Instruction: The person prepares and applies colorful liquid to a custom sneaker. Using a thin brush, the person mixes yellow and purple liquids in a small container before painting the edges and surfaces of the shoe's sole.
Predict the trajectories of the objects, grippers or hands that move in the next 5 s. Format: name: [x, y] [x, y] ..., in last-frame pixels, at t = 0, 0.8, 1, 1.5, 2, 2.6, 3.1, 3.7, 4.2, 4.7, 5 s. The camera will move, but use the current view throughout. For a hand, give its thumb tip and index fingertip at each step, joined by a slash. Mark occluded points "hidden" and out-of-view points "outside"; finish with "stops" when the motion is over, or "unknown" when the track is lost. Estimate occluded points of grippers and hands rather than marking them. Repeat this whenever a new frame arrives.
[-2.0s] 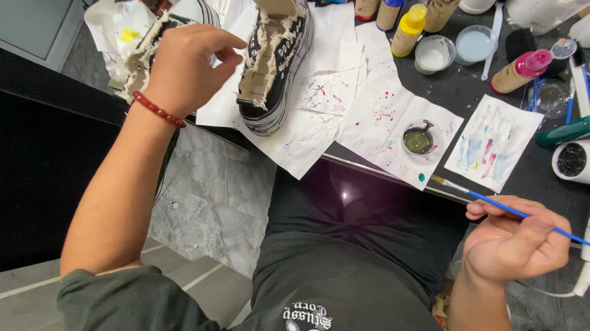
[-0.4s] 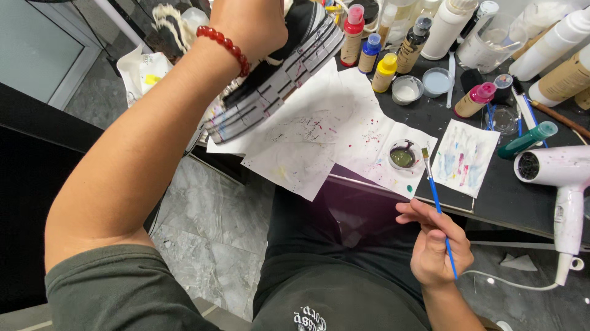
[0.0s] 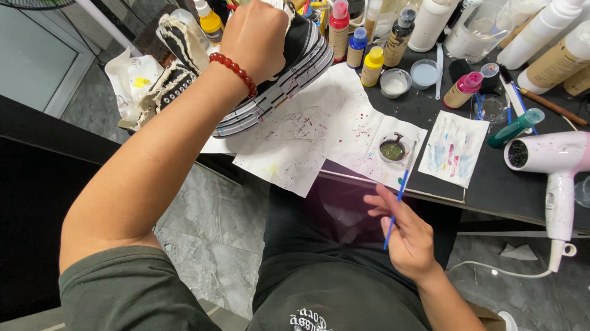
black frayed sneaker with paint-splattered toe cap: [275, 77] [279, 96] stops
thin blue paintbrush: [399, 196] [364, 177] [320, 174] [320, 166] [325, 164] [322, 154] [319, 164] [309, 164] [316, 168] [348, 156] [349, 148]
left hand: [267, 45]/[272, 38] [274, 159]/[276, 153] [308, 185]/[307, 163] [303, 189]/[303, 158] [292, 192]/[303, 160] [309, 184]/[304, 156] [296, 186]/[300, 154] [305, 198]/[295, 164] [301, 193]/[298, 160] [349, 178]/[337, 140] [359, 187]/[350, 154]
right hand: [386, 220]/[384, 192] [369, 185]/[369, 174] [328, 176]/[328, 172] [326, 170]/[326, 168] [330, 168]/[330, 167] [320, 156]/[323, 157] [323, 168]/[326, 167] [314, 164]/[317, 164] [321, 169]/[323, 169] [352, 160]/[353, 161] [352, 152]/[353, 159]

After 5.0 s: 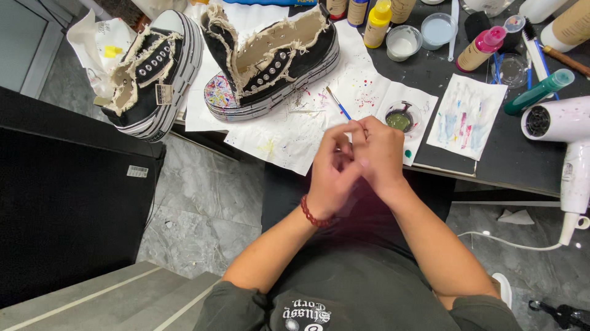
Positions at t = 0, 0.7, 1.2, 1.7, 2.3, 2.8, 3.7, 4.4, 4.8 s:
thin blue paintbrush: [349, 120] [340, 123] [342, 122] [343, 120] [294, 142] [287, 144] [280, 136] [277, 138] [281, 157]
left hand: [361, 161]/[350, 125] [342, 146]/[331, 107] [336, 140]/[326, 101] [331, 151]/[325, 127] [284, 162]/[275, 128] [283, 170]/[266, 136] [285, 179]/[271, 158] [280, 198]/[270, 178] [272, 182]/[261, 150]
right hand: [352, 124]/[354, 131] [345, 129]/[346, 129] [342, 126]/[347, 128] [344, 124]/[348, 129] [297, 145]/[300, 146] [290, 147]/[293, 146] [282, 141]/[286, 143] [280, 147]/[285, 150] [287, 158]/[290, 160]

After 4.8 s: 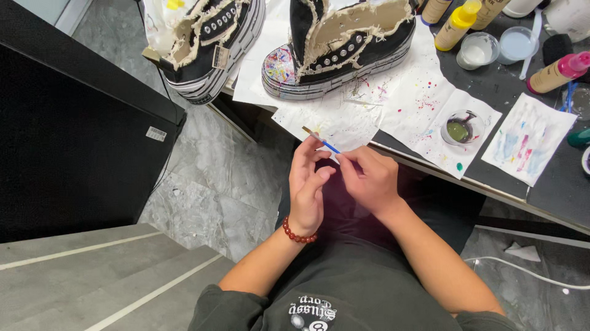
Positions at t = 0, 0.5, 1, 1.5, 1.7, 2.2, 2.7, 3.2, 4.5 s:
thin blue paintbrush: [336, 152] [345, 152] [332, 150] [333, 143] [342, 149] [384, 175] [371, 146] [372, 147] [440, 198]
left hand: [324, 174]/[317, 140] [328, 182]/[323, 160] [311, 172]/[309, 135] [313, 181]/[313, 168] [300, 165]/[304, 157] [351, 172]/[346, 163] [371, 153]/[366, 123] [365, 173]/[361, 154] [398, 171]/[396, 169]
right hand: [342, 154]/[346, 156] [347, 155]/[351, 158] [335, 152]/[339, 155] [335, 144]/[339, 147] [345, 154]/[349, 157] [383, 179]/[385, 180] [373, 150]/[375, 153] [374, 154]/[376, 158] [440, 209]/[435, 210]

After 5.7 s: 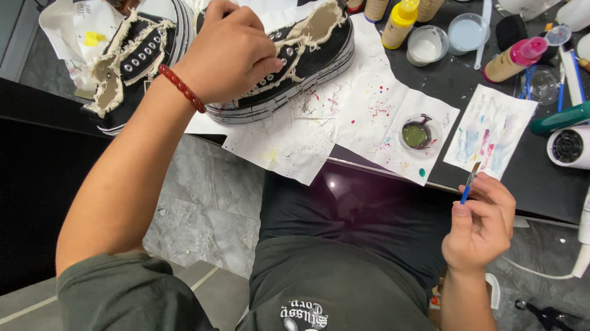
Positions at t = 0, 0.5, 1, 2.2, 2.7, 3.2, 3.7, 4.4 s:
black frayed sneaker with paint-splattered toe cap: [284, 66] [273, 48] [261, 29] [284, 76] [298, 81] [281, 93] [171, 94] [146, 164]
thin blue paintbrush: [466, 195] [435, 201] [425, 205] [422, 220] [513, 182] [513, 166] [499, 153] [499, 153]
white paper towel with dark paint splatters: [318, 101] [318, 101] [318, 101] [318, 101] [318, 101] [318, 101] [318, 101] [298, 56]
right hand: [458, 196]/[461, 201] [427, 199]/[430, 202] [418, 204]/[421, 205] [417, 222]/[421, 221] [507, 189]/[516, 189] [512, 170]/[518, 168] [403, 127]/[409, 117] [282, 22]/[270, 4]

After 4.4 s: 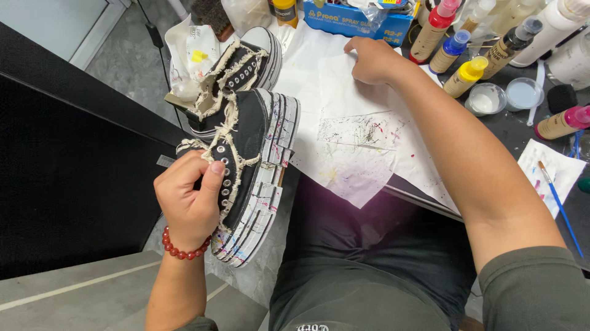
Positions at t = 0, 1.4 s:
black frayed sneaker with paint-splattered toe cap: [251, 173] [294, 196]
white paper towel with dark paint splatters: [360, 99] [359, 68]
left hand: [220, 161]/[214, 174] [261, 193]/[270, 189]
right hand: [357, 69]/[349, 54] [389, 25]/[393, 20]

